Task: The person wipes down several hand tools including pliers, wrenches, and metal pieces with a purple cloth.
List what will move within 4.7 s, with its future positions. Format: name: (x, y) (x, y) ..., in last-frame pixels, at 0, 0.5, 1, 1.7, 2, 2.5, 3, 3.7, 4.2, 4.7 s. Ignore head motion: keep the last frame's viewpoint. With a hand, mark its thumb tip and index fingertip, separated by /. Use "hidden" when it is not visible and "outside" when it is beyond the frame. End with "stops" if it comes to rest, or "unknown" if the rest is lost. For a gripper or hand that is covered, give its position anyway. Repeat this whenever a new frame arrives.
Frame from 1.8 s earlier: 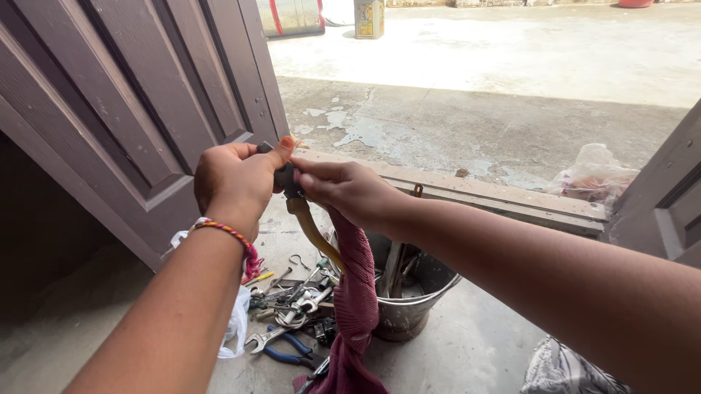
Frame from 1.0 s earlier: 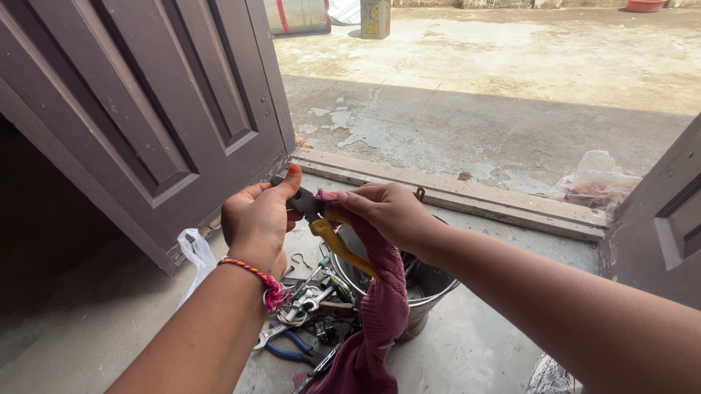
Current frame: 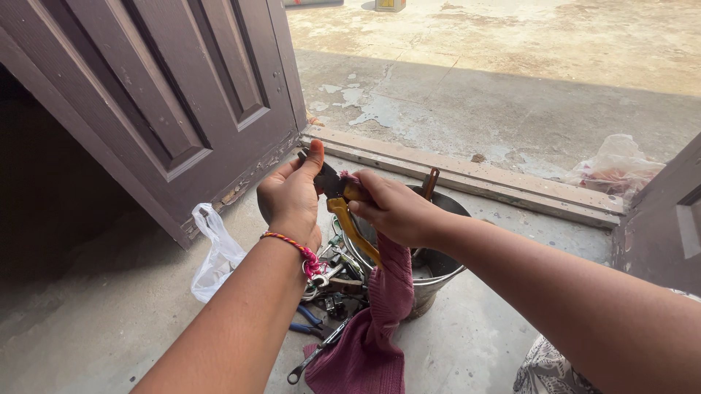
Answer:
yellow-handled pliers: (342, 201) (331, 204) (336, 196) (320, 218) (323, 202) (329, 221) (318, 213) (351, 227) (320, 224) (340, 229)
purple cloth: (383, 303) (376, 306) (366, 302) (365, 303) (369, 331) (370, 319) (373, 316) (366, 309) (359, 308) (365, 327)
left hand: (321, 142)/(321, 160) (302, 149)/(310, 152) (326, 163)/(341, 174) (304, 205)/(312, 212) (319, 206)/(327, 206) (317, 208)/(323, 214) (302, 204)/(313, 214) (350, 227)/(354, 205) (308, 215)/(328, 203) (346, 229)/(347, 198)
right hand: (352, 206)/(352, 188) (342, 200)/(337, 193) (342, 187)/(336, 189) (339, 225)/(340, 198) (338, 217)/(337, 193) (355, 208)/(335, 241) (366, 211)/(355, 254) (390, 199)/(351, 230) (342, 216)/(331, 208) (348, 210)/(347, 195)

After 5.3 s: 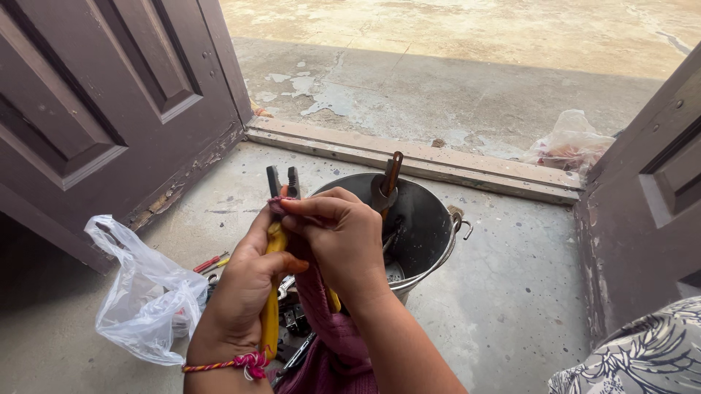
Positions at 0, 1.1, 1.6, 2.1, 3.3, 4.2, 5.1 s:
yellow-handled pliers: (278, 239) (266, 249) (248, 271) (237, 252) (214, 208) (252, 241) (259, 254)
purple cloth: (332, 334) (338, 341) (331, 364) (307, 365) outside (327, 360) (341, 359)
left hand: (295, 258)/(293, 197) (282, 261)/(269, 206) (184, 232)/(214, 217) (180, 223)/(194, 213) (211, 202)/(209, 205) (212, 209)/(218, 200) (179, 204)/(212, 181)
right hand: (289, 217)/(288, 198) (277, 249)/(272, 241) (244, 271)/(235, 251) (246, 274)/(237, 259) (256, 232)/(245, 211) (283, 257)/(278, 225) (277, 240)/(289, 292)

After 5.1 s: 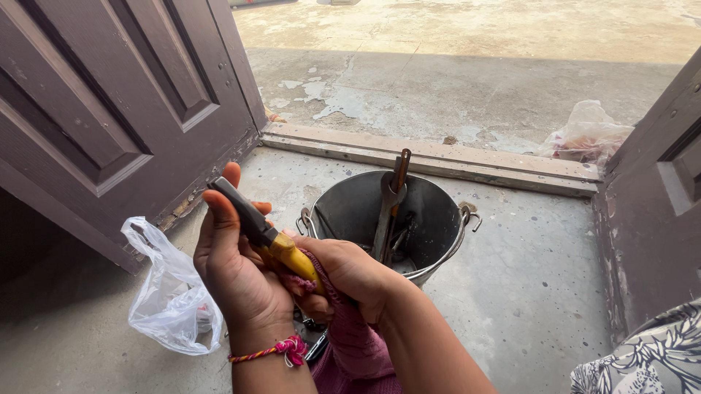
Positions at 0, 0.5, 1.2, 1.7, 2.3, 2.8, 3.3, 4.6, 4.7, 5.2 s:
yellow-handled pliers: (278, 244) (284, 211) (261, 239) (240, 236) (220, 244) (264, 239) (265, 241) (268, 232) (267, 227) (257, 238)
purple cloth: (356, 345) (362, 351) (358, 340) (344, 344) (338, 328) (336, 317) (347, 332) (343, 350) (347, 349) (347, 361)
left hand: (207, 196)/(235, 177) (303, 191)/(285, 212) (229, 218)/(245, 206) (202, 213)/(233, 206) (177, 227)/(215, 214) (253, 214)/(270, 210) (254, 211)/(262, 211) (233, 197)/(277, 215) (236, 186)/(277, 208) (203, 211)/(250, 218)
right hand: (295, 233)/(306, 281) (317, 214)/(311, 243) (299, 236)/(303, 271) (266, 257)/(263, 269) (282, 241)/(279, 219) (325, 190)/(321, 170) (290, 257)/(277, 210) (287, 220)/(290, 272) (293, 216)/(276, 258) (284, 230)/(300, 273)

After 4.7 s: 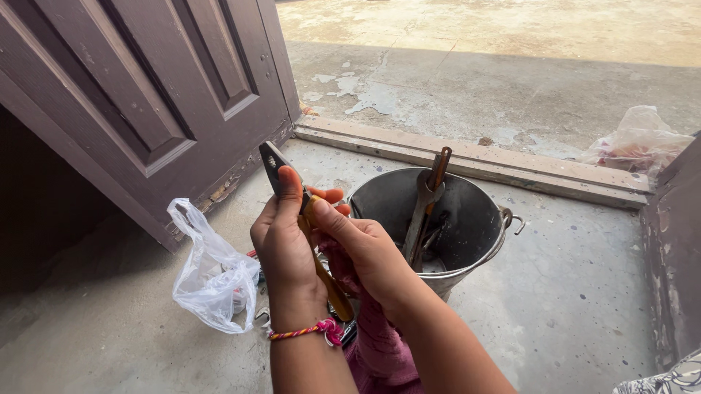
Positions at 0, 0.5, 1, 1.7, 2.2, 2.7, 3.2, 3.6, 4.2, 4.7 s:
yellow-handled pliers: (307, 213) (295, 224) (283, 222) (314, 212) (265, 220) (289, 216) (323, 245) (330, 268) (361, 253) (361, 250)
purple cloth: (379, 339) (376, 352) (378, 340) (365, 322) (368, 348) (374, 349) (396, 317) (386, 340) (386, 331) (389, 323)
left hand: (280, 171)/(316, 195) (247, 194)/(289, 204) (219, 191)/(277, 197) (294, 180)/(303, 188) (228, 212)/(239, 200) (290, 197)/(267, 190) (272, 197)/(338, 202) (281, 200)/(346, 218) (335, 190)/(370, 196) (353, 198)/(374, 222)
right hand: (331, 205)/(312, 245) (321, 218)/(332, 262) (329, 206)/(334, 263) (381, 205)/(352, 228) (337, 202)/(336, 221) (359, 209)/(354, 234) (429, 177)/(397, 175) (322, 247)/(319, 229) (370, 203)/(370, 188) (378, 189)/(378, 178)

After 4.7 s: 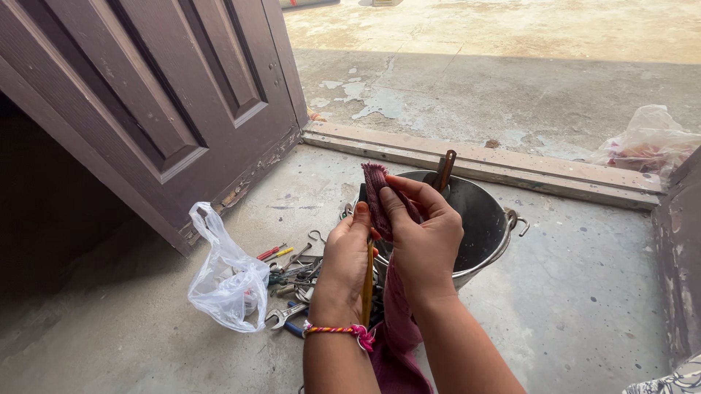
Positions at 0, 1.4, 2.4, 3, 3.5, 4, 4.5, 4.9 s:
yellow-handled pliers: (369, 252) (385, 246) (390, 200) (382, 231) (381, 225) (379, 219) (388, 236) (395, 249)
purple cloth: (398, 323) (409, 321) (412, 343) (407, 331) (415, 326) (406, 330) (406, 344) (383, 363)
left hand: (362, 201)/(382, 224) (375, 201)/(375, 211) (377, 178)/(366, 168) (375, 222)/(366, 216) (381, 228)/(388, 215) (373, 229)/(367, 182) (343, 226)/(332, 214) (332, 307)/(294, 306)
right hand: (386, 191)/(386, 180) (388, 200)/(391, 196) (372, 260)/(377, 256) (398, 233)/(398, 236) (399, 235)/(399, 238) (392, 238)/(390, 238) (362, 252)/(370, 235) (347, 302)/(337, 293)

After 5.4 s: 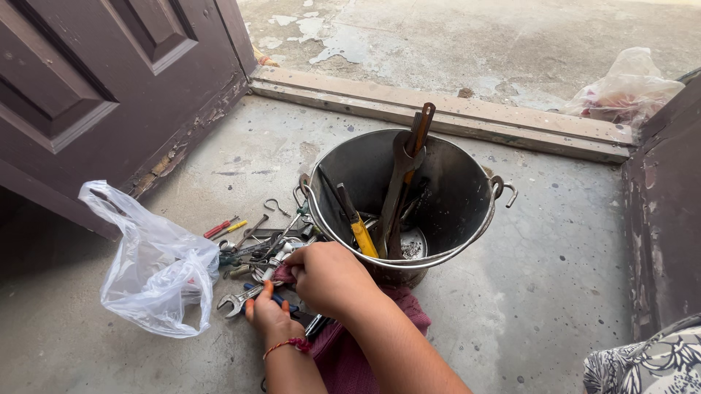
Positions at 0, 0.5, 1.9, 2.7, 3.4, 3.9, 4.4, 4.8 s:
purple cloth: (345, 356) (383, 308) (330, 368) (342, 370) (347, 347) (346, 358) (360, 347) (362, 367)
dark open-ended wrench: hidden hidden (241, 263) (259, 275) (280, 290) (283, 262) (289, 268) (289, 246)
left hand: (267, 285)/(253, 298) (241, 294)/(254, 291) (219, 234)/(220, 241) (278, 221)/(281, 200) (280, 213)/(279, 210) (280, 198)/(277, 190) (279, 206)/(275, 196) (287, 197)/(282, 188)
right hand: (299, 271)/(289, 267) (295, 271)/(285, 257) (299, 261)/(293, 230) (287, 236)/(264, 178) (303, 223)/(291, 197) (308, 210)/(289, 184) (294, 193)/(304, 156) (288, 192)/(296, 179)

